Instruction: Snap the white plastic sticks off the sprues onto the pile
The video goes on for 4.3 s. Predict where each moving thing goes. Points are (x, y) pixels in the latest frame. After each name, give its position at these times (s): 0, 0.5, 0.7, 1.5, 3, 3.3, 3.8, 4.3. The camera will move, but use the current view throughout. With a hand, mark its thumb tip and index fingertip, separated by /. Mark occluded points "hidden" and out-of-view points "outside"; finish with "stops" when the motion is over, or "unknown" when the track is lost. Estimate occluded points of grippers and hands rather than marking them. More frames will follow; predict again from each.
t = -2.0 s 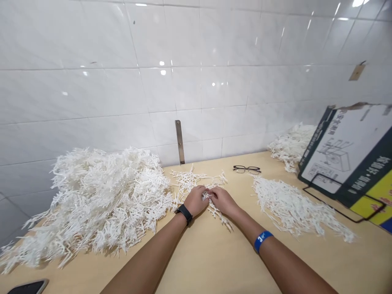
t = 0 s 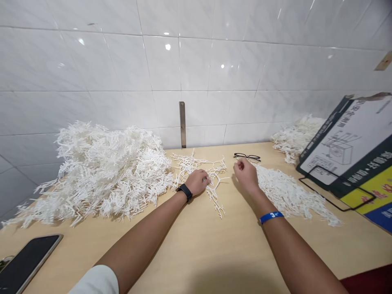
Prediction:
white branched plastic sprue: (213, 194) (214, 192) (214, 192) (212, 197) (217, 183) (217, 193) (212, 195) (212, 192)
right hand: (236, 167)/(235, 169) (214, 182)/(210, 180) (213, 182)/(212, 180) (214, 187)/(219, 189) (225, 170)/(229, 175) (251, 165)/(256, 172) (210, 185)/(216, 189) (210, 179)/(209, 185)

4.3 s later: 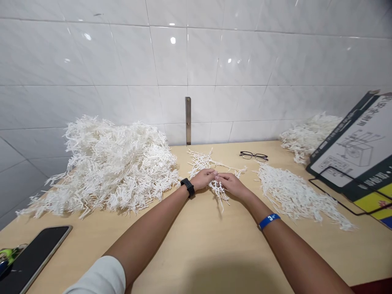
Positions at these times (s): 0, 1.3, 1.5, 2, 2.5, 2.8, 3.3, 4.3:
white branched plastic sprue: (217, 190) (213, 185) (215, 198) (210, 196) (211, 191) (214, 188) (214, 194) (219, 197)
right hand: (215, 178)/(215, 183) (237, 161)/(236, 168) (217, 172)/(221, 180) (213, 181)/(219, 186) (217, 174)/(221, 183) (221, 174)/(223, 181) (222, 172)/(226, 179) (249, 166)/(242, 165)

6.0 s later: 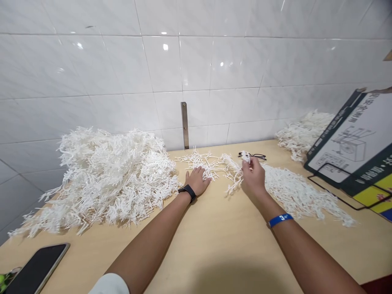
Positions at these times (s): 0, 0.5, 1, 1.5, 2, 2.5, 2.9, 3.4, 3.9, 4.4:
white branched plastic sprue: (236, 170) (260, 167) (256, 165) (257, 163) (259, 163) (266, 168) (248, 171) (240, 180) (247, 176) (245, 192)
left hand: (210, 178)/(205, 170) (201, 178)/(203, 171) (206, 177)/(201, 163) (233, 199)/(234, 202) (220, 187)/(216, 173) (217, 183)/(209, 173) (214, 183)/(208, 174) (223, 184)/(225, 175) (234, 199)/(233, 180) (223, 187)/(227, 182)
right hand: (244, 162)/(243, 163) (270, 161)/(269, 162) (264, 162)/(264, 165) (266, 159)/(266, 165) (267, 163)/(269, 166) (275, 165)/(281, 164) (248, 162)/(250, 157) (233, 167)/(232, 164) (240, 164)/(241, 161) (253, 181)/(254, 177)

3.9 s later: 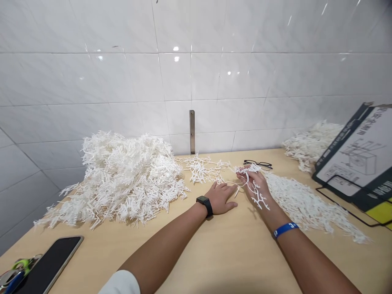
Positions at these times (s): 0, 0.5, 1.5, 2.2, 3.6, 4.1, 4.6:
white branched plastic sprue: (251, 183) (249, 199) (251, 232) (253, 241) (239, 221) (235, 219) (233, 221)
left hand: (238, 205)/(238, 187) (227, 193)/(231, 188) (240, 190)/(233, 181) (236, 188)/(235, 181) (238, 189)/(236, 182) (237, 190)/(237, 182) (233, 182)/(230, 175)
right hand: (245, 171)/(246, 168) (258, 188)/(258, 185) (257, 228)/(247, 228) (265, 236)/(256, 241) (245, 201)/(246, 205) (247, 207)/(247, 214) (245, 207)/(244, 213)

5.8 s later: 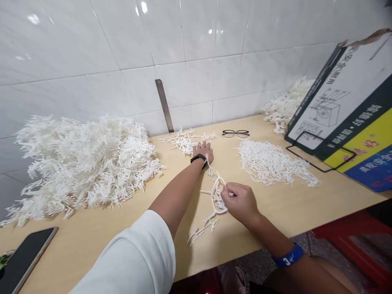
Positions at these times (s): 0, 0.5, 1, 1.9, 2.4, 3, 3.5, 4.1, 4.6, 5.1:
white branched plastic sprue: (216, 201) (211, 199) (199, 176) (202, 226) (205, 227) (205, 222) (231, 219) (225, 226) (216, 216) (206, 218)
left hand: (212, 149)/(210, 143) (205, 145)/(209, 146) (198, 172)/(207, 179) (197, 181)/(205, 171) (200, 180)/(209, 167) (203, 172)/(206, 170) (228, 214)/(237, 201) (241, 192)/(242, 213) (218, 169)/(210, 188) (197, 155)/(199, 164)
right hand: (223, 186)/(226, 199) (220, 185)/(225, 197) (211, 163)/(215, 175) (201, 230)/(207, 247) (204, 235)/(206, 255) (205, 232)/(208, 253) (235, 231)/(245, 252) (225, 229)/(235, 254) (211, 230)/(220, 258) (218, 223)/(220, 241)

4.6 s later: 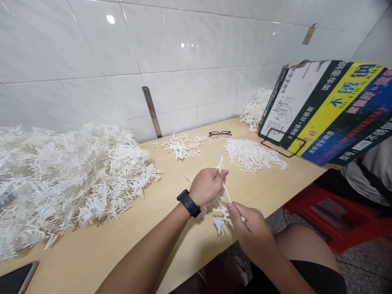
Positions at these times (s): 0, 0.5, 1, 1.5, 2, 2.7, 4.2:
white branched plastic sprue: (224, 203) (214, 208) (214, 208) (215, 207) (216, 205) (222, 218) (205, 192)
left hand: (219, 163)/(213, 181) (197, 154)/(199, 162) (195, 165)/(194, 167) (225, 182)/(219, 197) (212, 163)/(210, 179) (168, 136)/(171, 151) (206, 158)/(211, 156)
right hand: (223, 214)/(235, 236) (226, 209)/(229, 225) (226, 209)/(231, 224) (227, 208)/(232, 224) (220, 207)/(228, 227) (227, 215)/(235, 236) (212, 186)/(200, 178)

